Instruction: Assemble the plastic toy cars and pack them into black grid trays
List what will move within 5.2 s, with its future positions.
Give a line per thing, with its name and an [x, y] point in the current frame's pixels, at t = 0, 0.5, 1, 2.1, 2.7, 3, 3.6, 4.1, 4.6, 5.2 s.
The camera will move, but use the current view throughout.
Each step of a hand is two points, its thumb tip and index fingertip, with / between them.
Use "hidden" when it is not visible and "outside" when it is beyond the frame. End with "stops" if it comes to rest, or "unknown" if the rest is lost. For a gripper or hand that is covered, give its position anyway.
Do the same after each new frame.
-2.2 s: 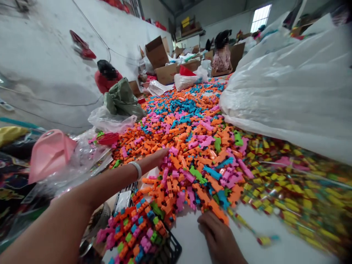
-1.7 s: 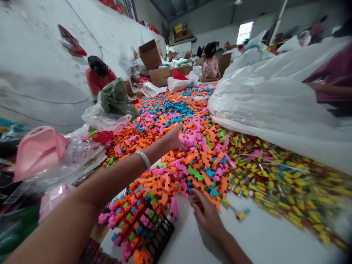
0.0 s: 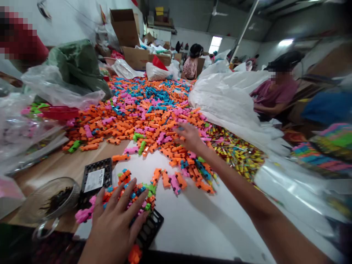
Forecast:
green toy car: hidden hidden hidden [204, 195] [204, 195] [204, 195] [204, 195] [203, 197] [197, 197] [204, 217]
bunch of yellow and red plastic inserts: hidden hidden hidden hidden [232, 184] [222, 186] [219, 186] [209, 201] [218, 213] [217, 213]
heap of colorful toy cars: [173, 139] [168, 133] [174, 133] stops
right hand: [175, 141]/[173, 133] [174, 165]/[168, 164] [215, 180]/[216, 171] [228, 177]/[221, 169] [229, 186]/[231, 180] [224, 188]/[220, 184] [218, 185]/[220, 184] [207, 205]/[207, 196] [211, 218]/[210, 205] [211, 216]/[208, 212]

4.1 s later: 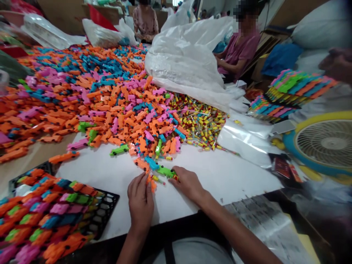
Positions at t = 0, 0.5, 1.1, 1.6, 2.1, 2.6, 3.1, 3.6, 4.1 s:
green toy car: [167, 173] [151, 178] [161, 195] [161, 198] [161, 209] [163, 209] [180, 172] [181, 167] [181, 167]
bunch of yellow and red plastic inserts: [175, 175] [178, 185] [176, 186] [177, 193] [177, 206] [178, 211] [197, 176] [161, 179] [165, 178]
left hand: [149, 185]/[149, 175] [156, 182]/[158, 178] [161, 200]/[164, 193] [161, 201]/[164, 202] [166, 204]/[160, 213] [167, 205]/[161, 215] [157, 178]/[143, 173] [145, 189]/[148, 181] [155, 190]/[157, 189]
right hand: [173, 179]/[173, 170] [171, 192]/[170, 181] [169, 191]/[167, 188] [170, 198]/[168, 197] [169, 209]/[170, 207] [169, 212]/[174, 210] [192, 176]/[190, 170] [160, 186]/[161, 180] [163, 181]/[161, 179]

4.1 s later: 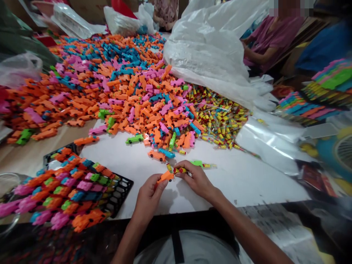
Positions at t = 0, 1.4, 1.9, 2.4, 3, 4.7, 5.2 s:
orange toy car: [166, 177] [194, 168] [203, 165] [213, 161] stops
blue toy car: [166, 153] [166, 153] [168, 159] [171, 166] [173, 174] [200, 164] [200, 164]
orange toy car: [157, 155] [157, 155] [157, 155] [157, 155] [157, 155] [162, 170] [166, 173]
bunch of yellow and red plastic inserts: [178, 170] [208, 170] [196, 166] [183, 162] [186, 171] [176, 175] [178, 174]
left hand: [168, 180]/[169, 180] [163, 167]/[166, 156] unknown
right hand: [176, 173]/[173, 171] [203, 170]/[198, 166] unknown

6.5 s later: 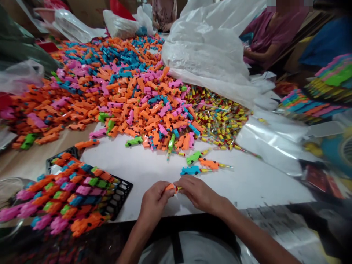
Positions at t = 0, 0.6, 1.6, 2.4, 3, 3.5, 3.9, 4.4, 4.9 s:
orange toy car: [171, 189] [187, 185] [181, 184] stops
green toy car: [172, 143] [172, 143] [172, 143] [172, 143] [170, 144] [171, 153] [160, 176] [167, 179] [167, 178]
bunch of yellow and red plastic inserts: [180, 188] [201, 182] [171, 156] [173, 156] [181, 152] [186, 157] [182, 173] [178, 173] [176, 175]
left hand: [173, 189]/[174, 190] [176, 176]/[176, 170] [171, 165]/[168, 163] [159, 167]/[154, 160] [165, 165]/[164, 155] [169, 163]/[160, 147] [165, 178]/[166, 174] [168, 182]/[170, 180] [168, 183]/[170, 181]
right hand: [180, 192]/[174, 190] [196, 186]/[197, 177] [170, 152]/[170, 156] [170, 157]/[167, 154] [176, 151]/[177, 147] [178, 157]/[177, 160] [177, 177]/[177, 173] [177, 175]/[173, 174] [177, 175]/[173, 174]

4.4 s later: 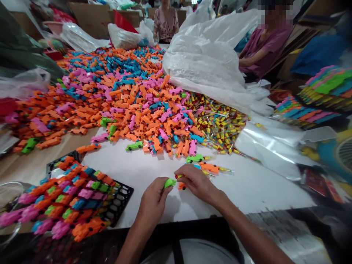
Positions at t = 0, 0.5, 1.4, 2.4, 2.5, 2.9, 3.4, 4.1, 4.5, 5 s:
orange toy car: [182, 186] [182, 186] [182, 186] [195, 167] [197, 166] [206, 161] stops
green toy car: [169, 183] [169, 182] [171, 182] [183, 175] [190, 162] [180, 190] [198, 167] [204, 169] stops
orange toy car: hidden hidden hidden hidden hidden [173, 150] [160, 171] [171, 181] [173, 183] [173, 183]
left hand: [170, 186]/[172, 184] [169, 187]/[172, 185] [173, 185]/[173, 188] [175, 159]/[177, 155] [179, 154]/[179, 148] [172, 156]/[171, 154] [163, 176]/[163, 174] [172, 184]/[173, 181] stops
right hand: [179, 179]/[175, 178] [178, 179]/[175, 178] [180, 180]/[175, 180] [193, 179]/[188, 173] [202, 170]/[196, 163] [192, 174]/[187, 166] [193, 174]/[192, 162] [184, 180]/[180, 178] [183, 182]/[178, 179] [184, 182]/[175, 181]

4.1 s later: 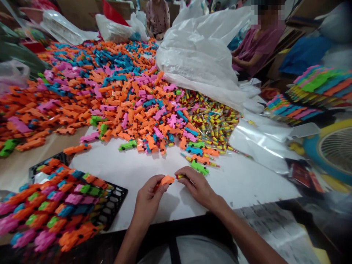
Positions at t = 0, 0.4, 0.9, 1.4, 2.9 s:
orange toy car: [167, 180] [169, 182] [169, 182] [177, 188] [204, 180]
left hand: [168, 184]/[168, 180] [169, 185]/[170, 183] [168, 185]/[169, 183] [174, 183]/[176, 183] [167, 172]/[165, 165]
right hand: [179, 179]/[175, 177] [179, 180]/[174, 178] [180, 180]/[171, 180] [183, 193]/[187, 189] [209, 139]/[204, 137]

